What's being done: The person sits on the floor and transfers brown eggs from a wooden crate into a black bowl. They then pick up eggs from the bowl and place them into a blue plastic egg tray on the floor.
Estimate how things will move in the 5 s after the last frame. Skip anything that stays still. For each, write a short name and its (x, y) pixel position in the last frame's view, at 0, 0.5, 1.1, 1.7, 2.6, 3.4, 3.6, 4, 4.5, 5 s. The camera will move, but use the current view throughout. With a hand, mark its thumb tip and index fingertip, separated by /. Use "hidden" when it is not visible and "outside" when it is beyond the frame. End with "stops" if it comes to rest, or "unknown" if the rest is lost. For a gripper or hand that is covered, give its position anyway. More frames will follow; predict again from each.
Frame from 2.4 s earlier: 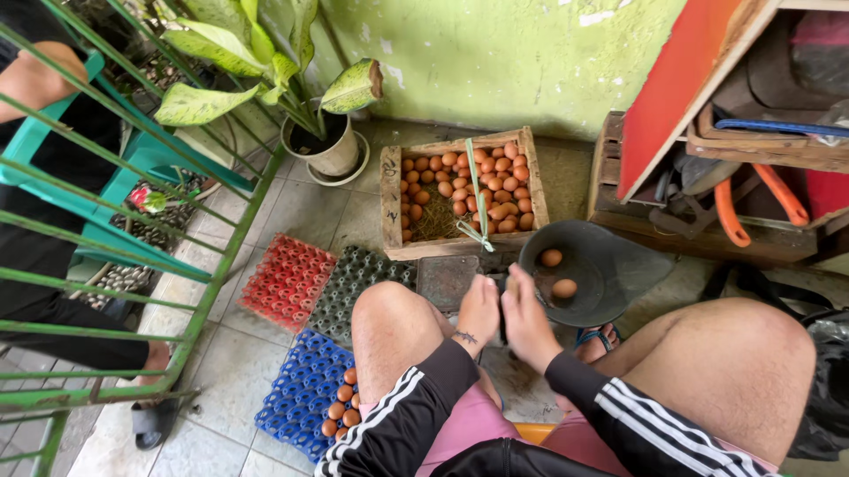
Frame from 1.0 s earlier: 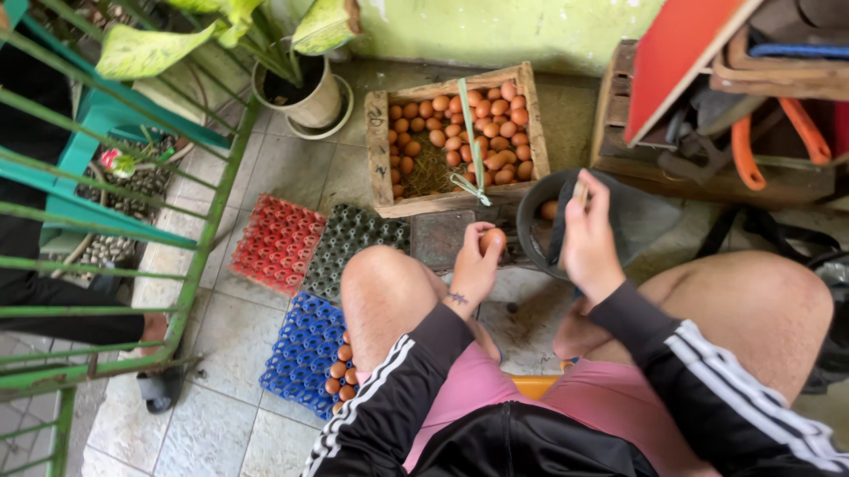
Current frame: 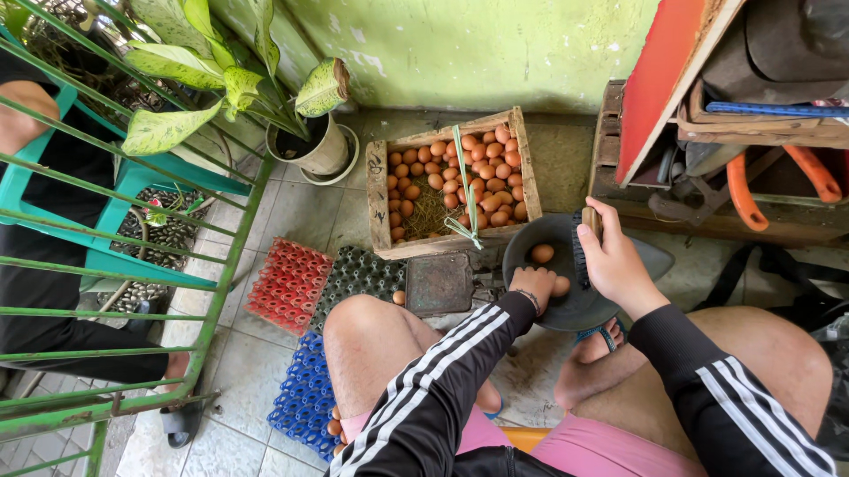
wooden scrub brush with black bristles: (585, 244) (576, 254) (550, 249) (551, 249) (489, 330) (485, 332) (497, 298) (513, 289) (480, 324) (494, 296)
brown egg: (525, 277) (546, 271) stops
brown egg: hidden hidden hidden hidden (460, 299) (485, 306) (491, 308) (504, 312) (496, 306) (488, 300)
left hand: (544, 293)/(548, 281) (506, 232)/(500, 231) (469, 227)/(463, 225) (466, 207)/(452, 207) (446, 285)/(459, 292) (472, 284)/(489, 294) (487, 289)/(498, 302) (501, 296)/(512, 306) (472, 275)/(478, 287) (484, 284)/(491, 299)
right hand: (581, 225)/(586, 198) (570, 236)/(570, 201) (548, 236)/(548, 210) (548, 233)/(548, 210) (482, 317)/(488, 274) (480, 316)/(487, 281) (499, 285)/(508, 256) (510, 279)/(524, 251) (476, 317)/(485, 282) (495, 282)/(506, 252)

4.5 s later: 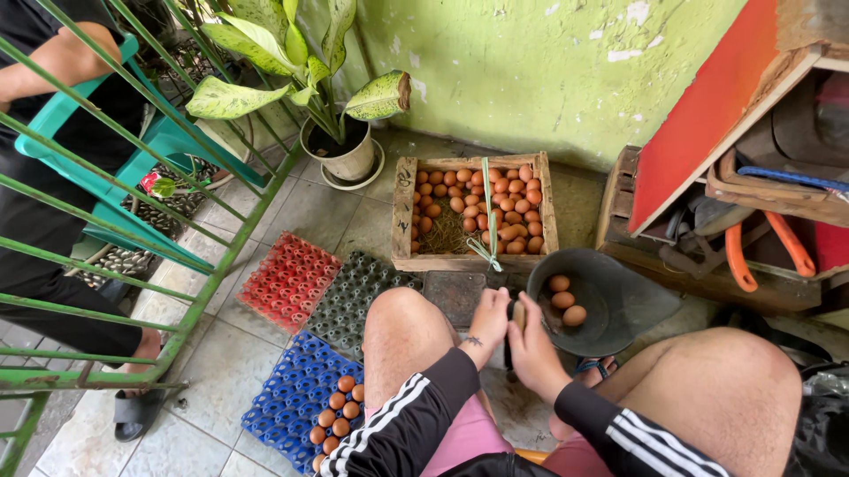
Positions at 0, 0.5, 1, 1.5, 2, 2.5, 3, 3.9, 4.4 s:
wooden scrub brush with black bristles: (513, 331) (529, 307) (527, 316) (521, 321) (527, 315) (519, 323) (533, 310) (532, 311) (516, 332)
left hand: (502, 288)/(504, 302) (516, 298)/(517, 314) (513, 298)/(520, 310) (509, 291)/(509, 302) (511, 299)/(518, 315) (506, 291)/(507, 304) (517, 302)/(520, 319) (511, 299)/(514, 319) (502, 289)/(508, 304)
right hand: (512, 324)/(521, 294) (534, 294)/(545, 269) (528, 306)/(539, 279) (523, 307)/(532, 278) (530, 302)/(541, 276) (522, 307)/(530, 281) (536, 299)/(549, 274) (536, 296)/(547, 272) (514, 319)/(523, 289)

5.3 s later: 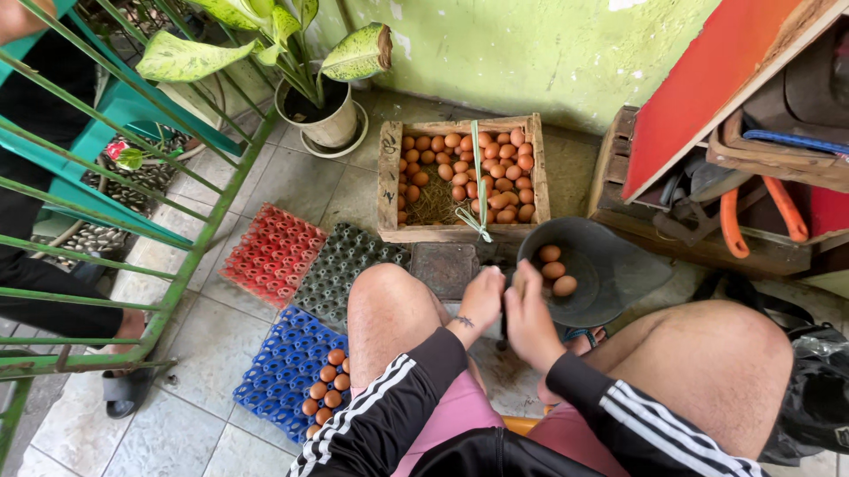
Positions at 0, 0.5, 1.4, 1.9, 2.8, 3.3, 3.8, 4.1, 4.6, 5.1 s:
right hand: (513, 286)/(524, 258) (527, 272)/(537, 248) (509, 284)/(517, 256) (512, 283)/(524, 256) (521, 275)/(533, 249) (510, 282)/(518, 255) (518, 277)/(530, 251) (524, 273)/(535, 248) (508, 282)/(516, 254) (508, 285)/(518, 257)

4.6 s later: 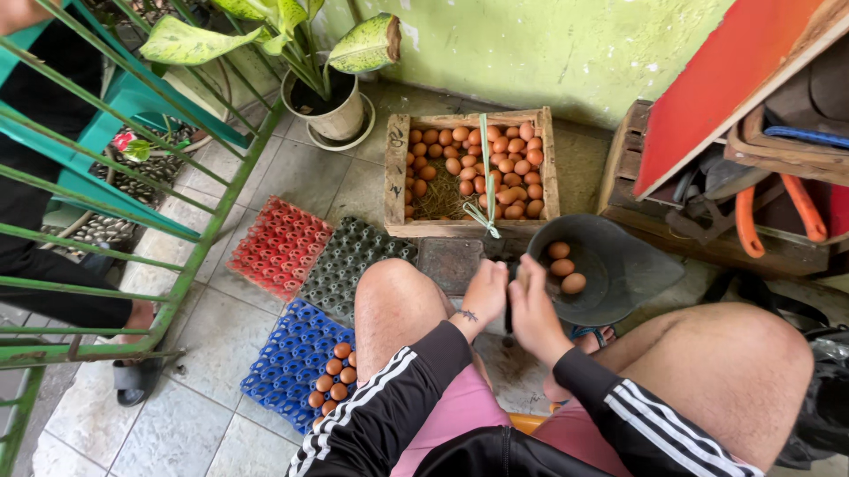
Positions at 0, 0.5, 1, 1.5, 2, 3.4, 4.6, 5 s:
wooden scrub brush with black bristles: (513, 294) (514, 298) (529, 277) (505, 306) (533, 277) (515, 299) (532, 279) (530, 283)
brown egg: (512, 287) (511, 287) (511, 288) (496, 271) (512, 291) hidden (512, 291) (513, 287)
left hand: (500, 262)/(504, 275) (499, 265)/(508, 280) (509, 271)/(511, 288) (491, 256)/(497, 266) (512, 273)/(513, 302) (502, 265)/(508, 277) (511, 274)/(513, 294) (510, 273)/(517, 289)
right hand: (517, 279)/(525, 251) (517, 282)/(527, 254) (532, 263)/(544, 237) (503, 294)/(511, 261) (534, 265)/(547, 239) (519, 284)/(530, 255) (533, 266)/(548, 241) (533, 269)/(548, 244)

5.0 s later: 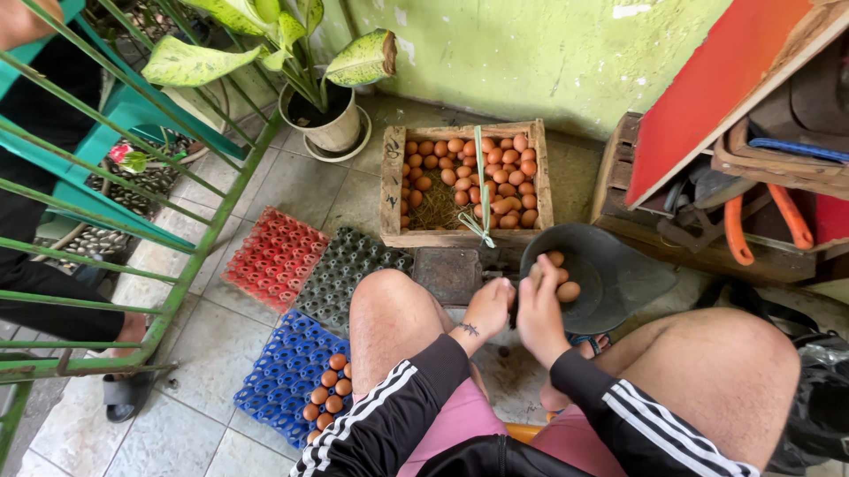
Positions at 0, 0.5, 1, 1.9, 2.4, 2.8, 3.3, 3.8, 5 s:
wooden scrub brush with black bristles: (525, 290) (506, 310) (516, 300) (526, 290) (509, 301) (528, 284) (503, 312) (528, 285) (514, 295)
left hand: (506, 280)/(513, 297) (492, 270)/(496, 282) (503, 275)/(510, 288) (506, 280)/(514, 294) (496, 270)/(500, 283) (508, 279)/(511, 305) (489, 265)/(492, 274) (507, 282)/(511, 299) (499, 271)/(500, 286)
right hand: (529, 276)/(542, 252) (508, 295)/(514, 267) (519, 283)/(530, 256) (530, 273)/(541, 250) (513, 285)/(521, 260) (529, 273)/(543, 248) (502, 298)/(507, 266) (533, 274)/(544, 249) (518, 279)/(525, 255)

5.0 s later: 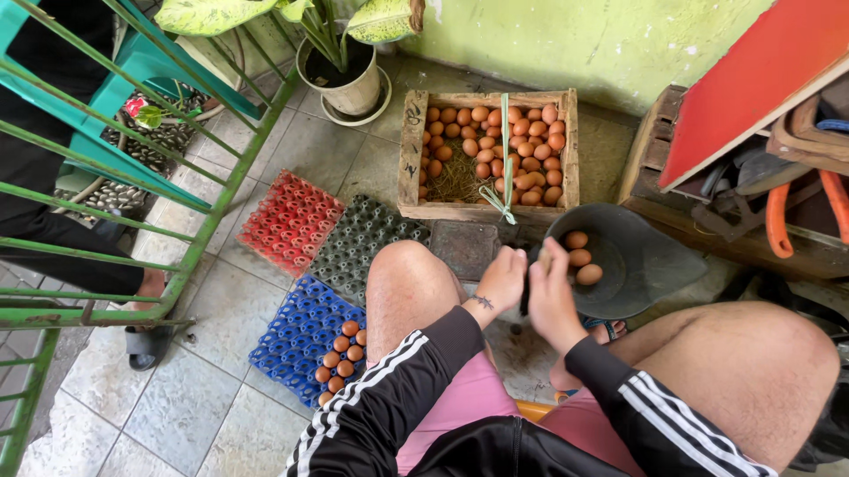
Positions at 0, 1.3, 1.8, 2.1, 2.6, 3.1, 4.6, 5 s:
wooden scrub brush with black bristles: (535, 276) (529, 282) (535, 281) (542, 272) (527, 282) (537, 274) (539, 259) (553, 258)
left hand: (519, 250)/(519, 265) (516, 249)/(518, 262) (521, 252)/(527, 265) (526, 256)/(530, 275) (513, 241)/(514, 257) (521, 252)/(531, 264) (520, 247)/(523, 265) (541, 257)/(534, 257)
right hand: (540, 259)/(550, 235) (534, 266)/(544, 238) (540, 265)/(553, 237) (549, 258)/(562, 231) (532, 265)/(539, 236) (542, 261)/(554, 233) (546, 248)/(558, 221) (558, 247)/(575, 221)

